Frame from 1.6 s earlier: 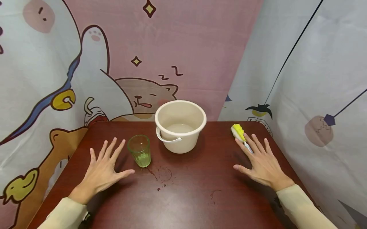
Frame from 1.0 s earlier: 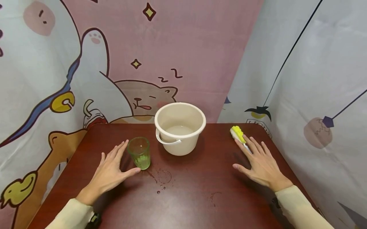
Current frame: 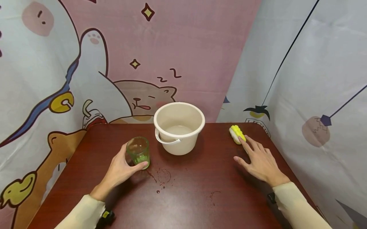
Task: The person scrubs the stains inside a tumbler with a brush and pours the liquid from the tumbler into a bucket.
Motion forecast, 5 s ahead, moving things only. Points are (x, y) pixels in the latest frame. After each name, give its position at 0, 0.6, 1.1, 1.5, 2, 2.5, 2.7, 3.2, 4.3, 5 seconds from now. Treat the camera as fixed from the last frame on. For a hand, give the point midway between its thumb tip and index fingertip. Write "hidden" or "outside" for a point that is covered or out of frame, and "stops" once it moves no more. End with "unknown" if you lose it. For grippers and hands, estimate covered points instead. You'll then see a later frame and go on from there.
green glass tumbler: (139, 153) (139, 153) (140, 154) (141, 156) (145, 159) (151, 163) (152, 164) (158, 166) (172, 169) (172, 169)
yellow and white sponge brush with blue handle: (247, 149) (247, 149) (247, 149) (247, 149) (247, 149) (247, 149) (247, 149) (245, 147) (246, 146) (247, 140)
left hand: (144, 152) (145, 153) (145, 154) (147, 156) (152, 160) (157, 164) (159, 165) (166, 166) (179, 173) (180, 171)
right hand: (242, 148) (243, 146) (244, 146) (244, 146) (247, 146) (249, 147) (250, 147) (251, 149) (252, 147) (253, 142)

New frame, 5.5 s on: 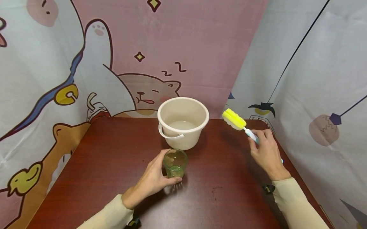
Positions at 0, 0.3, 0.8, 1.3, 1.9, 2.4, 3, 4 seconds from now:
yellow and white sponge brush with blue handle: (249, 134) (248, 131) (243, 129) (239, 130) (229, 136) (219, 140) (210, 142) (207, 140)
right hand: (255, 135) (253, 132) (248, 131) (243, 131) (232, 134) (225, 137) (216, 140) (210, 138)

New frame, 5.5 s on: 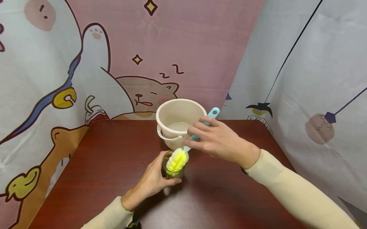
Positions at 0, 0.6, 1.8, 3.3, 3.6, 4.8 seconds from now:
yellow and white sponge brush with blue handle: (192, 141) (186, 147) (180, 155) (184, 149) (185, 148) (180, 144)
right hand: (195, 139) (189, 144) (182, 157) (188, 148) (187, 146) (180, 140)

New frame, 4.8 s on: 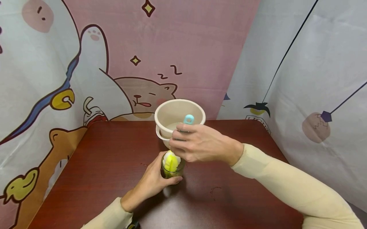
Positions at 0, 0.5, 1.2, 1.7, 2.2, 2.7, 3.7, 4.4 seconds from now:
yellow and white sponge brush with blue handle: (178, 144) (178, 141) (180, 138) (182, 138) (184, 139) (186, 141) (183, 141) (182, 140)
right hand: (178, 140) (180, 138) (185, 133) (187, 134) (190, 137) (191, 140) (184, 141) (184, 141)

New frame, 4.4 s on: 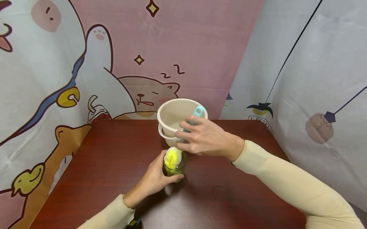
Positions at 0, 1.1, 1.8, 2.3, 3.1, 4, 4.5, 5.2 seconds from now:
right hand: (186, 139) (189, 136) (193, 137) (196, 138) (191, 142) (186, 143) (189, 139) (189, 138)

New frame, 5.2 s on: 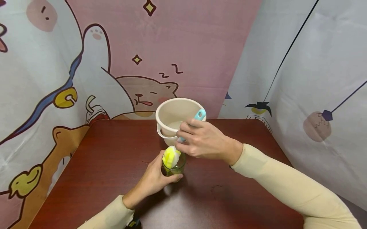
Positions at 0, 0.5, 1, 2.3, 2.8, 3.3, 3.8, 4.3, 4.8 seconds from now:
right hand: (187, 138) (188, 138) (188, 137) (193, 136) (194, 138) (195, 138) (195, 139) (192, 141) (186, 145)

